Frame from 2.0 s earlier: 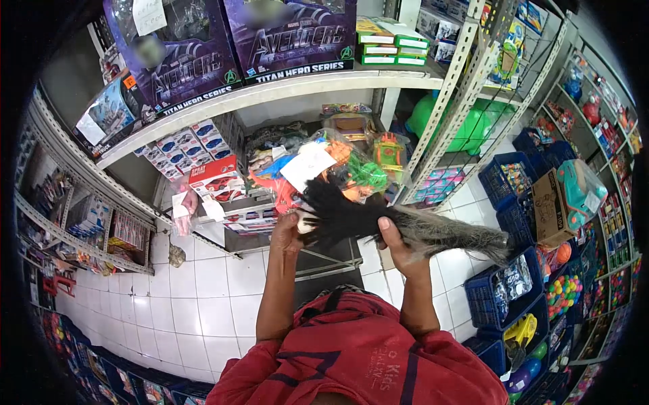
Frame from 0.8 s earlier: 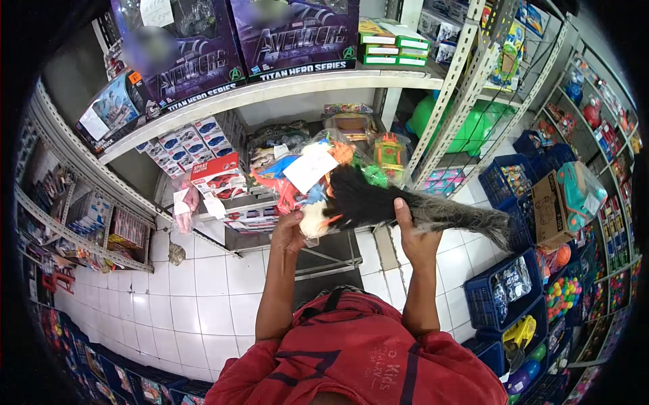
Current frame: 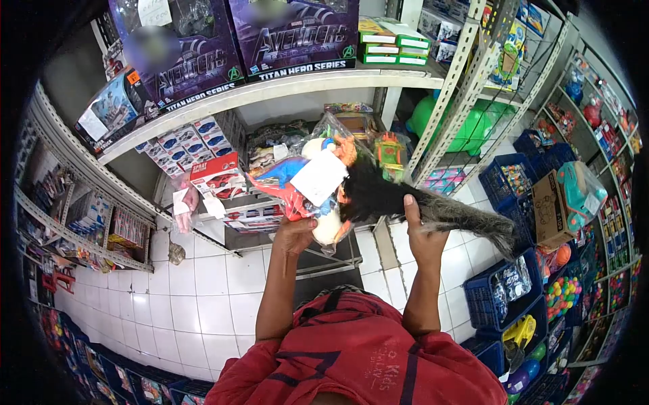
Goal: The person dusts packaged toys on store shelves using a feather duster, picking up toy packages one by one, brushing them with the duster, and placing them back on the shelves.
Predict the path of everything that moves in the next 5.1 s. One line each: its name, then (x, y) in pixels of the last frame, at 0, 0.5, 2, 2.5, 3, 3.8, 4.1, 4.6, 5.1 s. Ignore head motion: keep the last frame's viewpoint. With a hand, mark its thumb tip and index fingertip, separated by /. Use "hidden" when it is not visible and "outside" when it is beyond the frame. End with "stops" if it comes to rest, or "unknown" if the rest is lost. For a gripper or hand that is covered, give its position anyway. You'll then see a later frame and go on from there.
black and gray feather duster: (421, 208) (422, 204) (404, 217) (394, 227) (327, 228) (395, 189) (420, 193) (391, 210) (364, 230)
bag of colorful toy dinosaurs and eggs: (319, 185) (322, 187) (315, 187) (312, 186) (297, 190) (339, 231) (336, 223) (333, 226) (336, 236)
left hand: (314, 224)/(312, 190) (316, 225)/(314, 189) (315, 216)/(308, 187) (316, 216)/(308, 187) (300, 195)/(313, 190) (320, 230)/(314, 196) (321, 208)/(316, 196) (328, 209)/(322, 203) (332, 215)/(330, 198)
right hand: (406, 198)/(412, 201) (408, 196)/(412, 196) (385, 207)/(392, 202) (373, 221)/(379, 210) (336, 229)/(321, 210) (369, 210)/(367, 196) (407, 182)/(414, 170) (361, 212)/(371, 196) (341, 225)/(344, 209)

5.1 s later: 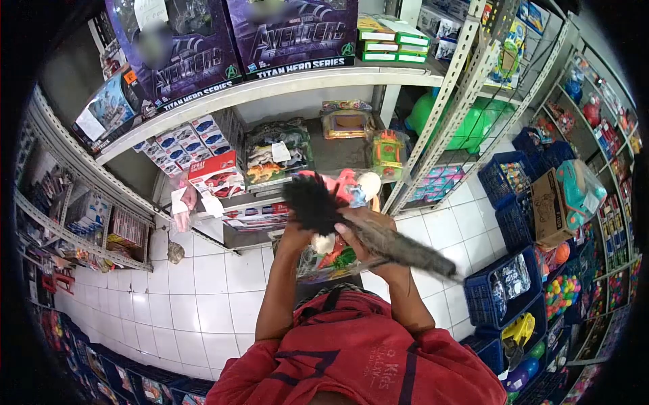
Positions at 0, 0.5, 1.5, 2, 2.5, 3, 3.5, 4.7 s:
black and gray feather duster: (363, 230) (369, 214) (375, 216) (392, 215) (363, 227) (369, 218) (385, 194) (383, 204)
bag of colorful toy dinosaurs and eggs: (335, 235) (337, 229) (328, 226) (325, 223) (326, 217) (331, 216) (336, 220) (338, 198)
left hand: (330, 215)/(329, 197) (330, 215)/(321, 198) (307, 196)/(311, 193) (299, 189)/(302, 189) (294, 190)/(305, 189) (298, 193)/(311, 189) (287, 181)/(313, 183) (315, 202)/(319, 193)
right hand: (340, 224)/(343, 209) (347, 209)/(353, 197) (353, 213)/(359, 201) (368, 212)/(374, 205) (338, 223)/(347, 213) (345, 212)/(353, 205) (376, 187)/(373, 177) (362, 196)/(366, 190)

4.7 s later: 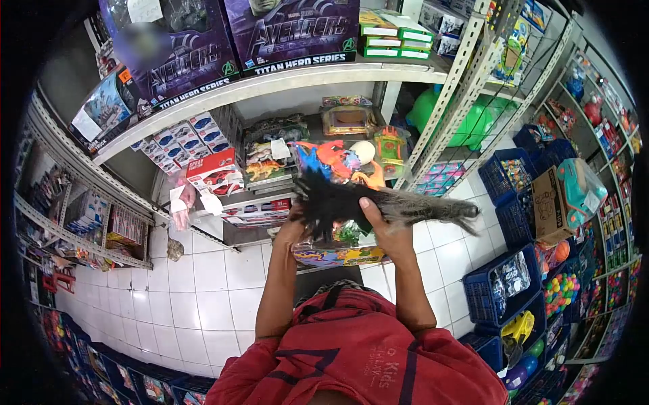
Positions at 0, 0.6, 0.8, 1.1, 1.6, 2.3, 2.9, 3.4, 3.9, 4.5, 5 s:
black and gray feather duster: (385, 206) (372, 210) (373, 231) (392, 218) (406, 210) (413, 194) (421, 202) (411, 210) (416, 191) (386, 191) (403, 186)
left hand: (316, 201)/(319, 192) (307, 203)/(317, 195) (296, 195)/(314, 194) (295, 201)/(309, 192) (297, 204)/(306, 189) (302, 214)/(307, 190) (291, 208)/(299, 190) (302, 209)/(307, 189) (303, 216)/(304, 187) (291, 193)/(305, 187) (309, 211)/(318, 196)
right hand: (364, 198)/(368, 191) (353, 205)/(359, 196) (349, 227)/(359, 219) (364, 217)/(373, 210) (382, 207)/(391, 204) (400, 185)/(402, 181) (415, 192)/(419, 185) (386, 207)/(394, 204) (405, 182)/(406, 184) (380, 188)/(381, 183) (393, 181)/(396, 172)

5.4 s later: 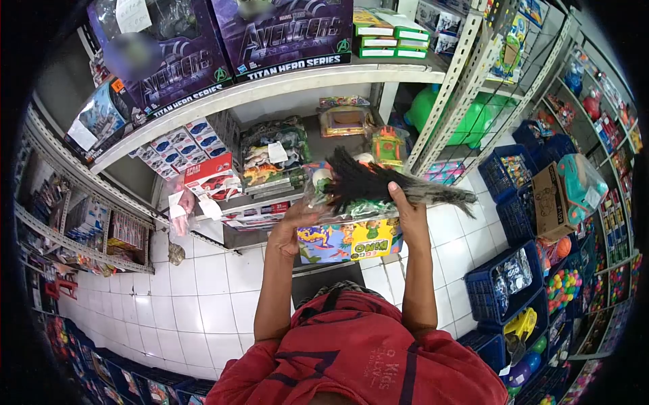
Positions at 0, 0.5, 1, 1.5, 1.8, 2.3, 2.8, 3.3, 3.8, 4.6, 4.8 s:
black and gray feather duster: (403, 188) (412, 199) (378, 215) (366, 223) (387, 210) (397, 216) (419, 199) (430, 196) (385, 209) (371, 209) (332, 222)
bag of colorful toy dinosaurs and eggs: (349, 211) (342, 203) (333, 209) (343, 203) (327, 220) (354, 191) (329, 217) (334, 206) (350, 202) (338, 209) (324, 194)
left hand: (313, 218)/(321, 194) (314, 216)/(317, 189) (311, 209)/(313, 191) (315, 204)/(309, 189) (317, 207)/(311, 183) (309, 222)/(321, 188) (321, 204)/(321, 196) (310, 199)/(301, 193) (317, 188)/(322, 182) (316, 194)/(323, 190) (315, 201)/(314, 201)
right hand: (392, 185)/(395, 178) (394, 195)/(400, 194) (362, 210)/(370, 208) (351, 223)/(359, 212) (367, 210)/(376, 200) (378, 210)/(385, 205) (398, 197)/(404, 198) (416, 189)/(422, 191) (372, 199)/(379, 192) (368, 209)/(369, 187) (340, 237)/(335, 203)

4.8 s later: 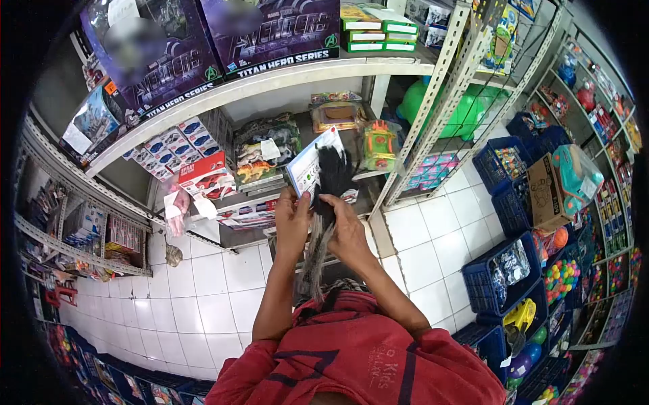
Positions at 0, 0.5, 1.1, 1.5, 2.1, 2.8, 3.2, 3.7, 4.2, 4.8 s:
black and gray feather duster: (324, 215) (366, 237) (413, 202) (397, 202) (386, 209) (389, 172) (356, 125) (340, 127) (335, 142) (330, 142)
bag of colorful toy dinosaurs and eggs: (315, 187) (326, 193) (339, 199) (335, 212) (337, 219) (348, 192) (337, 162) (335, 152) (333, 159) (336, 162)
left hand: (307, 194)/(306, 195) (333, 206)/(326, 183) (326, 233)/(307, 186) (324, 220)/(310, 191) (324, 225)/(305, 197) (335, 190)/(328, 179) (328, 157)/(324, 155) (327, 143)/(323, 140) (328, 152)/(323, 154) (342, 150)/(338, 135)
right hand: (333, 230)/(326, 196) (341, 204)/(350, 191) (381, 187)/(366, 180) (379, 196)/(365, 193) (361, 226)/(359, 215) (365, 185)/(367, 185) (348, 154)/(361, 146) (342, 143)/(353, 133) (341, 144)/(350, 131) (341, 144)/(346, 127)

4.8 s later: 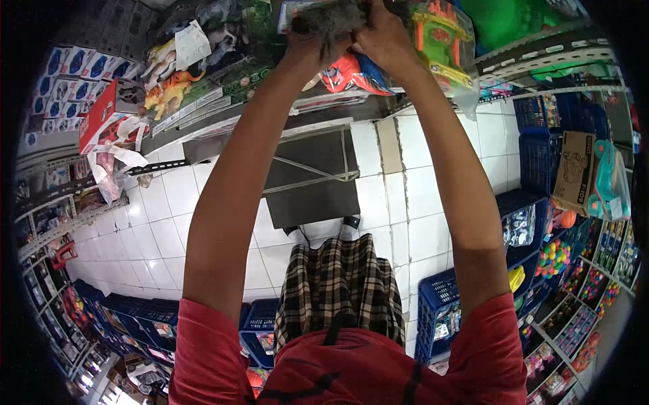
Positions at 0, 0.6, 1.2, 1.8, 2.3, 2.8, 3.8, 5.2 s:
black and gray feather duster: (333, 20) (481, 103) (455, 95) (539, 137) (460, 397) outside hidden outside
bag of colorful toy dinosaurs and eggs: (343, 63) (328, 37) stops
bagged green and orange plastic toy: (442, 43) (431, 44) (424, 41) (467, 104) (431, 212) (372, 267) (305, 329) (420, 347)
left hand: (360, 39)/(354, 8) (436, 91)/(447, 60) (429, 66)/(443, 54) (499, 90)/(479, 49) (397, 253)/(420, 203) (217, 305)/(290, 270) (181, 377)/(213, 321) outside/(435, 371)
right hand: (362, 27)/outside (460, 75)/(479, 53) (479, 86)/(477, 66) (536, 147)/(556, 129) (473, 392)/outside outside unknown

